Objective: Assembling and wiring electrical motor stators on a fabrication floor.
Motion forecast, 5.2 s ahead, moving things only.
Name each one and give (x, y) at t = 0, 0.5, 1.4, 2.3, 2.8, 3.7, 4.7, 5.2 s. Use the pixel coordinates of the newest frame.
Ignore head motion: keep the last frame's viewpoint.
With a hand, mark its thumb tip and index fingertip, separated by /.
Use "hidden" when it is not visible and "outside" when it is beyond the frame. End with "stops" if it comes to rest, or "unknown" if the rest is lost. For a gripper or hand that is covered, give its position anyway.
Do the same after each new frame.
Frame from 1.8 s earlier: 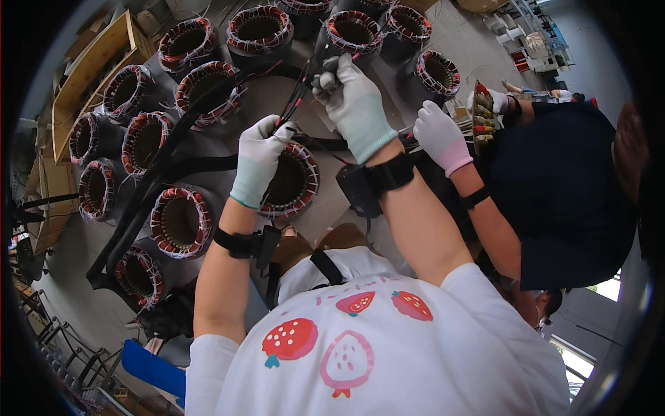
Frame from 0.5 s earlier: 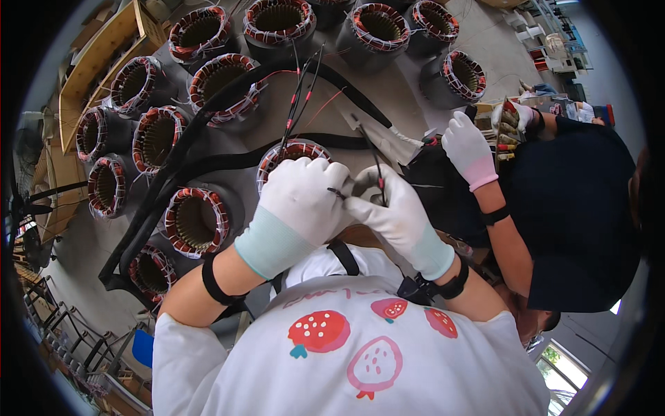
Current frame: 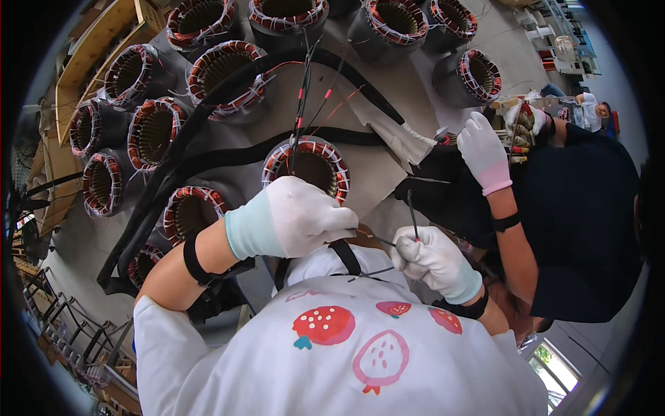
bunch of black lead wires with red bands: (412, 234) (418, 197) (302, 113) (297, 111) (301, 108) (314, 99) (301, 96) (336, 98)
left hand: (339, 236)/(344, 228) (298, 182)/(281, 129) (303, 142)/(301, 139) (294, 131)/(297, 133) (303, 140)/(299, 137) (290, 135)/(293, 128) (295, 131)/(297, 130) (311, 156)/(306, 142)
right hand: (398, 240)/(399, 261) (424, 192)/(412, 205) (336, 93)/(322, 111) (371, 130)/(351, 135) (360, 67)/(351, 80) (328, 74)/(318, 83) (341, 72)/(331, 86) (342, 83)/(338, 95)

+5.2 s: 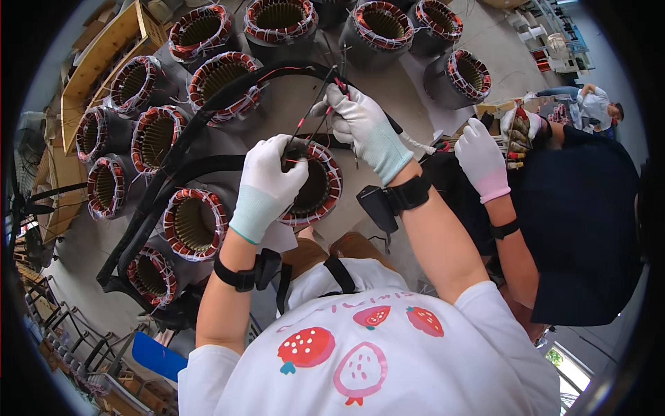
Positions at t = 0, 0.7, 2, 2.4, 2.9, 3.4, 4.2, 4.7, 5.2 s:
bunch of black lead wires with red bands: (324, 102) (333, 68) (353, 85) (366, 96) (414, 48) (432, 293) (498, 341) (486, 372) (477, 397)
left hand: (303, 158)/(298, 145) (303, 151)/(298, 150) (304, 161)/(300, 159) (305, 163)/(305, 157) (295, 161)/(298, 159) (182, 136)/(159, 115) (471, 349)/(477, 340) (478, 372)/(473, 371) (478, 400)/(475, 398)
right hand: (329, 87)/(326, 99) (342, 54)/(334, 59) (350, 73)/(338, 82) (364, 71)/(351, 80) (423, 28)/(414, 30) (427, 298)/(422, 306) (500, 339)/(499, 335) (491, 374)/(492, 370) (474, 398)/(474, 396)

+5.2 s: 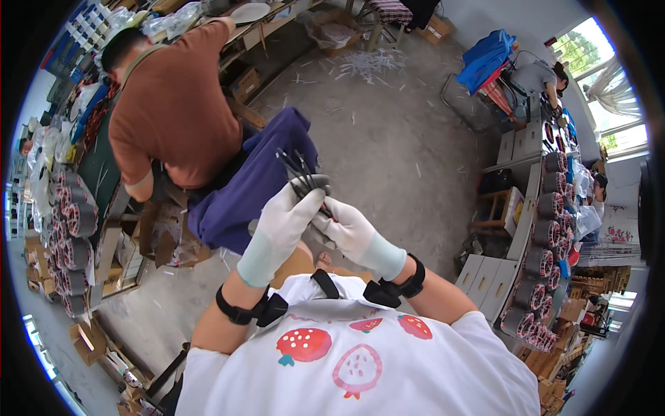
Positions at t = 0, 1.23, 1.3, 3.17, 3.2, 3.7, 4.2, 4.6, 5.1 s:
bunch of black lead wires with red bands: (309, 189) (314, 18) (304, 17) hidden hidden hidden hidden hidden hidden
left hand: (314, 192)/(321, 185) (291, 17)/(297, 15) (276, 21)/(282, 17) (373, 104)/(369, 105) (380, 109)/(376, 111) (423, 167)/(420, 168) (453, 248)/(454, 250) (348, 359)/(347, 357) (180, 413)/(173, 409)
right hand: (312, 214)/(306, 218) (333, 17)/(336, 23) (324, 14)/(328, 20) outside outside (360, 95)/(363, 98) (406, 280)/(412, 273) (296, 349)/(307, 346) (165, 383)/(174, 385)

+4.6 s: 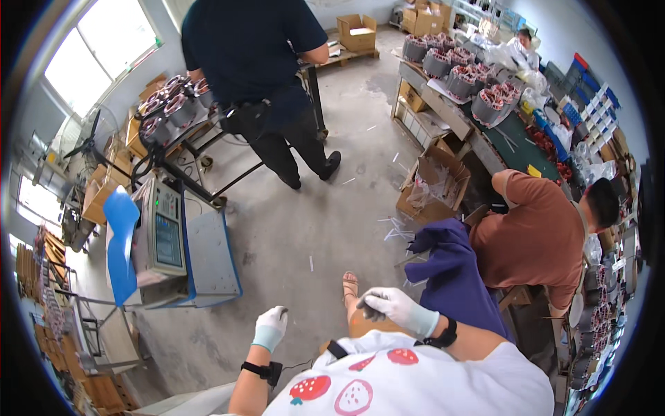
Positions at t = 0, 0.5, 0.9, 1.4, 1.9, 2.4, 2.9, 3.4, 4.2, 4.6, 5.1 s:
left hand: (286, 313)/(286, 311) (340, 117)/(347, 112) (412, 10)/(420, 9) (370, 18)/(372, 21) (360, 4)/(362, 7) (367, 2)/(367, 4) outside/(405, 2) (430, 3)/(431, 5) (492, 21)/(490, 22) (519, 33)/(520, 35) (545, 54)/(546, 56)
right hand: (366, 301)/(360, 310) (372, 126)/(364, 133) (421, 84)/(415, 88) (402, 52)/(396, 52) (379, 28)/(374, 28) (391, 18)/(388, 16) (424, 54)/(424, 57) (445, 36)/(445, 39) (498, 28)/(499, 29) (516, 38)/(516, 38) (533, 44)/(532, 47)

